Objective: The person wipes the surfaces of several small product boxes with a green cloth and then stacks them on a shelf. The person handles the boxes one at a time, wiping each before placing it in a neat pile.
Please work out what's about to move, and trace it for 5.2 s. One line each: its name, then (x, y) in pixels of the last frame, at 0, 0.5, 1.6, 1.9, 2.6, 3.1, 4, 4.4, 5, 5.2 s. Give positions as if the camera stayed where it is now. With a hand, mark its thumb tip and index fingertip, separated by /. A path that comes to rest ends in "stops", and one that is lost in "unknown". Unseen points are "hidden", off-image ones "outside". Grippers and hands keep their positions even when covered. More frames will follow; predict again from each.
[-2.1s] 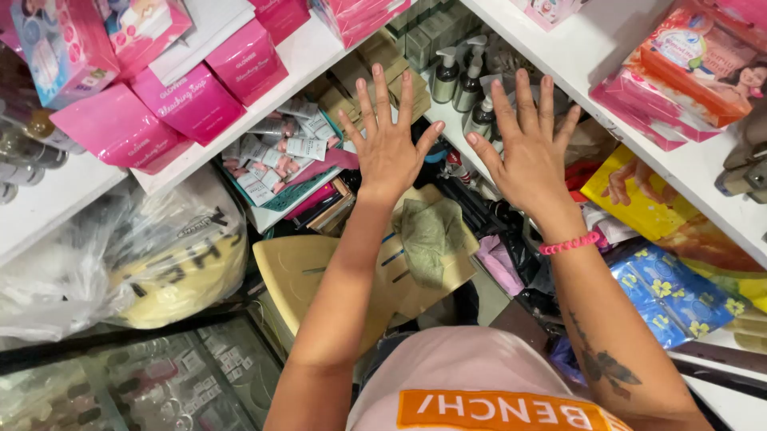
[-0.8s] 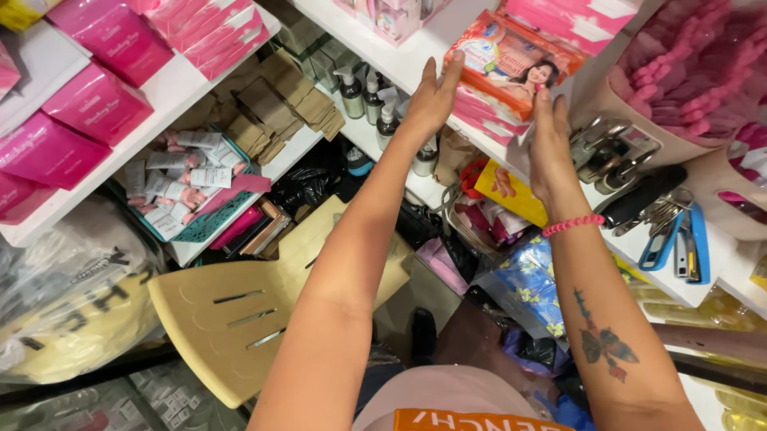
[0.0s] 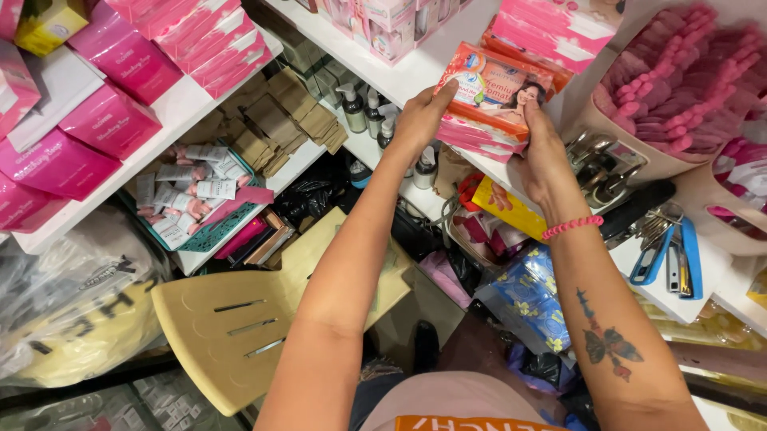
orange soap box: (494, 91) (492, 90) (439, 97) (469, 97) (425, 107) stops
green cloth: (335, 243) (335, 243) (335, 243) (335, 243) (335, 243) (335, 243) (345, 256) (350, 229) (375, 233) (431, 225)
blue and pink soap box: (482, 133) (472, 137) (458, 138) (454, 138) (436, 112) stops
blue and pink soap box: (477, 147) (472, 149) hidden hidden hidden (452, 163) stops
left hand: (453, 82)/(448, 90) (451, 88)/(441, 81) (402, 75)/(424, 96) (434, 81)/(442, 89) (379, 120)/(361, 103) (328, 225)/(311, 200) (344, 259)/(336, 249) (344, 234)/(345, 229) (346, 202)/(349, 186) (362, 191)/(369, 177)
right hand: (534, 101)/(515, 101) (526, 105)/(534, 87) (471, 115)/(486, 91) (490, 119)/(525, 84) (400, 157)/(419, 115) (345, 242)/(341, 213) (354, 273)/(353, 253) (354, 262)/(362, 244) (393, 257)/(396, 241) (446, 244)/(456, 221)

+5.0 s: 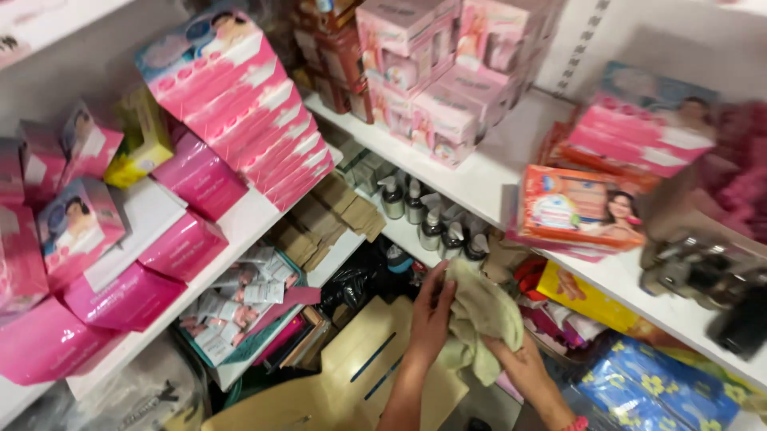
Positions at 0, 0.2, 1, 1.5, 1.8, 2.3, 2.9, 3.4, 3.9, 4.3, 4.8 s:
orange soap box: (582, 208) (582, 208) (604, 176) (554, 206) (564, 309) (523, 313) (479, 316) (508, 324) (515, 329) stops
green cloth: (479, 317) (553, 313) (685, 231) (662, 278) (595, 280) (546, 338) (536, 314) (563, 306) (553, 289) (549, 339) (570, 289)
left hand: (452, 284)/(449, 264) (479, 275)/(478, 257) (578, 178)/(545, 170) (526, 210)/(537, 201) (507, 268)/(519, 258) (458, 298)/(484, 288) (445, 288)/(464, 284) (435, 292)/(472, 283) (448, 290)/(483, 286) (471, 307)/(492, 286) (479, 289)/(500, 290)
right hand: (489, 341)/(486, 319) (573, 336)/(575, 306) (652, 218)/(677, 194) (544, 303)/(593, 226) (545, 271)/(562, 206) (479, 348)/(504, 296) (506, 283)/(519, 263) (548, 295)/(526, 274) (523, 290)/(564, 289) (452, 392)/(496, 369) (528, 297)/(566, 288)

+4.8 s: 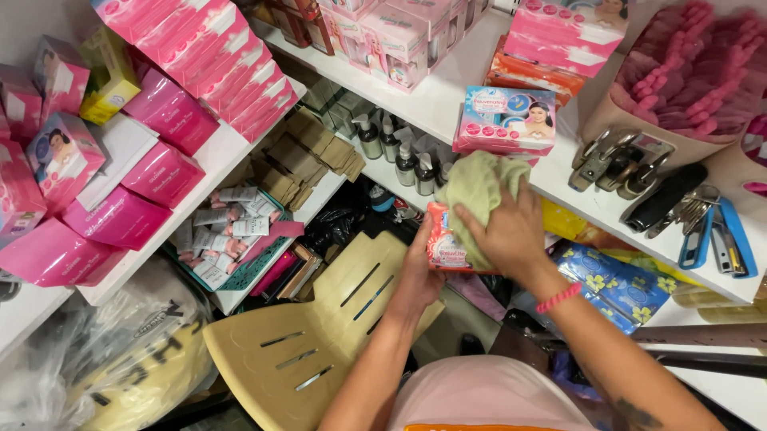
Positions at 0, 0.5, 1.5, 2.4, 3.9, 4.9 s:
orange soap box: (451, 239) (431, 252) (429, 230) (392, 234) (401, 209) hidden
green cloth: (482, 198) (474, 218) (462, 196) (430, 232) (440, 216) (490, 215)
left hand: (425, 218)/(445, 218) (424, 217)/(450, 213) (399, 209)/(426, 209) (379, 220)/(407, 214) (354, 196)/(380, 194) (444, 204)/(463, 199)
right hand: (457, 213)/(494, 205) (444, 252)/(481, 226) (443, 211)/(468, 189) (413, 274)/(437, 248) (420, 224)/(427, 212) (453, 255)/(472, 204)

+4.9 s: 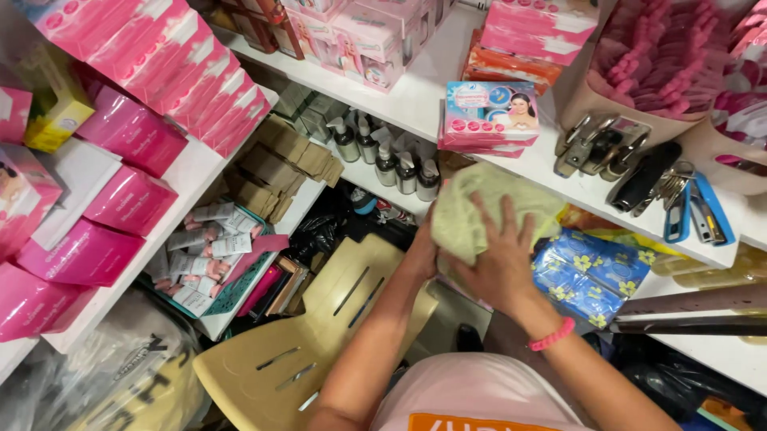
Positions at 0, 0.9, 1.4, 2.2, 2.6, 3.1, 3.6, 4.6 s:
orange soap box: hidden (423, 212) (401, 188) (398, 126) (423, 120) (427, 116) (414, 109) (414, 109)
green cloth: (489, 213) (473, 219) (449, 202) (429, 148) (432, 149) (483, 151) (554, 145) (538, 194)
blue and pink soap box: (490, 113) (490, 113) (490, 113) (490, 113) (490, 113) (490, 113) (490, 113) (471, 162)
left hand: (438, 204)/(456, 197) (382, 201)/(395, 200) (351, 177)/(375, 180) (360, 111)/(379, 120) (383, 116)/(384, 125) (399, 117)/(372, 122) (484, 123)/(464, 103) (434, 170)/(443, 158)
right hand: (454, 257)/(469, 203) (461, 216)/(461, 213) (429, 203)/(437, 188) (418, 172)/(439, 137) (447, 180)/(441, 134) (474, 163)/(489, 135) (533, 154)/(548, 137) (531, 200)/(535, 174)

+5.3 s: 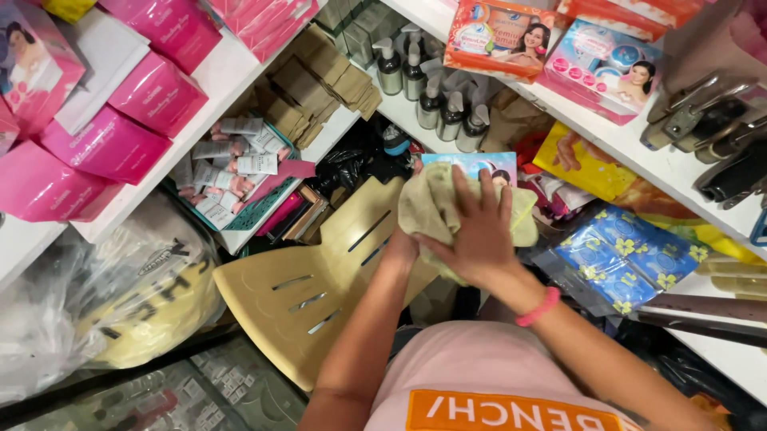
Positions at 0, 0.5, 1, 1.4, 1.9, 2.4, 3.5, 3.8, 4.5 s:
green cloth: (455, 210) (476, 148) (468, 175) (480, 169) (450, 162) (450, 190) (477, 154) (452, 184) (510, 178)
blue and pink soap box: (470, 171) (446, 198) (433, 201) (440, 189) (416, 193) (407, 157) (443, 190) (408, 149) (456, 133)
left hand: (413, 167)/(446, 169) (418, 171)/(438, 173) (422, 185)/(444, 183) (428, 163)/(451, 166) (402, 163)/(429, 166) (392, 159)/(432, 159) (412, 164)/(436, 170) (399, 153)/(440, 153) (403, 108)/(432, 120)
right hand: (418, 232)/(444, 180) (457, 155)/(493, 150) (442, 195)/(466, 166) (456, 193)/(491, 167) (430, 182)/(455, 157) (423, 255)/(424, 208) (461, 157)/(480, 155) (417, 244)/(435, 211) (497, 177)/(506, 157)

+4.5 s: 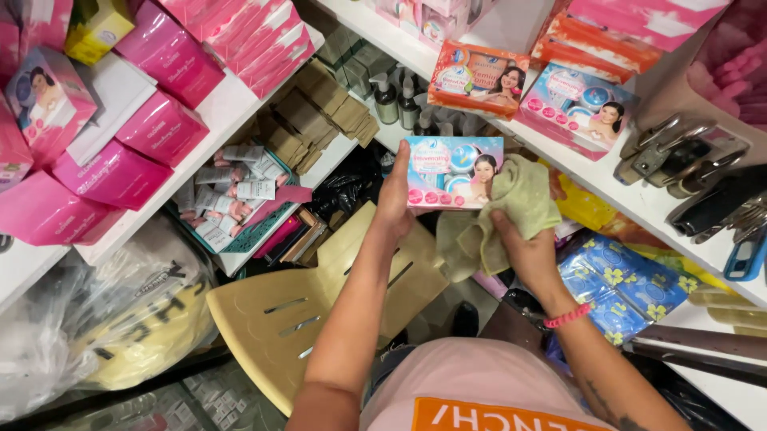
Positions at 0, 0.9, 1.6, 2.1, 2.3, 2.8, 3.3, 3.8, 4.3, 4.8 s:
green cloth: (509, 213) (531, 129) (520, 116) (617, 155) (614, 152) (614, 138) (597, 156) (655, 157) (466, 192) (459, 175)
blue and pink soap box: (454, 172) (490, 89) (486, 69) (488, 56) stops
blue and pink soap box: (576, 109) (576, 109) (576, 109) (576, 109) (576, 109) (591, 93) (571, 110) (551, 150) (423, 208) (432, 212)
left hand: (403, 145)/(432, 154) (436, 73)/(442, 63) (460, 83)/(437, 57) (525, 143)/(514, 119) (554, 145)/(551, 90) (557, 144)/(543, 99) (537, 116)/(514, 118) (511, 149)/(522, 150) (414, 188)/(434, 189) (406, 191)/(426, 189)
right hand: (497, 212)/(505, 192) (506, 141)/(531, 119) (502, 135)/(522, 106) (590, 161)/(614, 140) (587, 165)/(614, 143) (594, 153)/(625, 129) (583, 179)/(613, 162) (624, 164)/(635, 146) (449, 221)/(476, 176) (438, 178)/(470, 190)

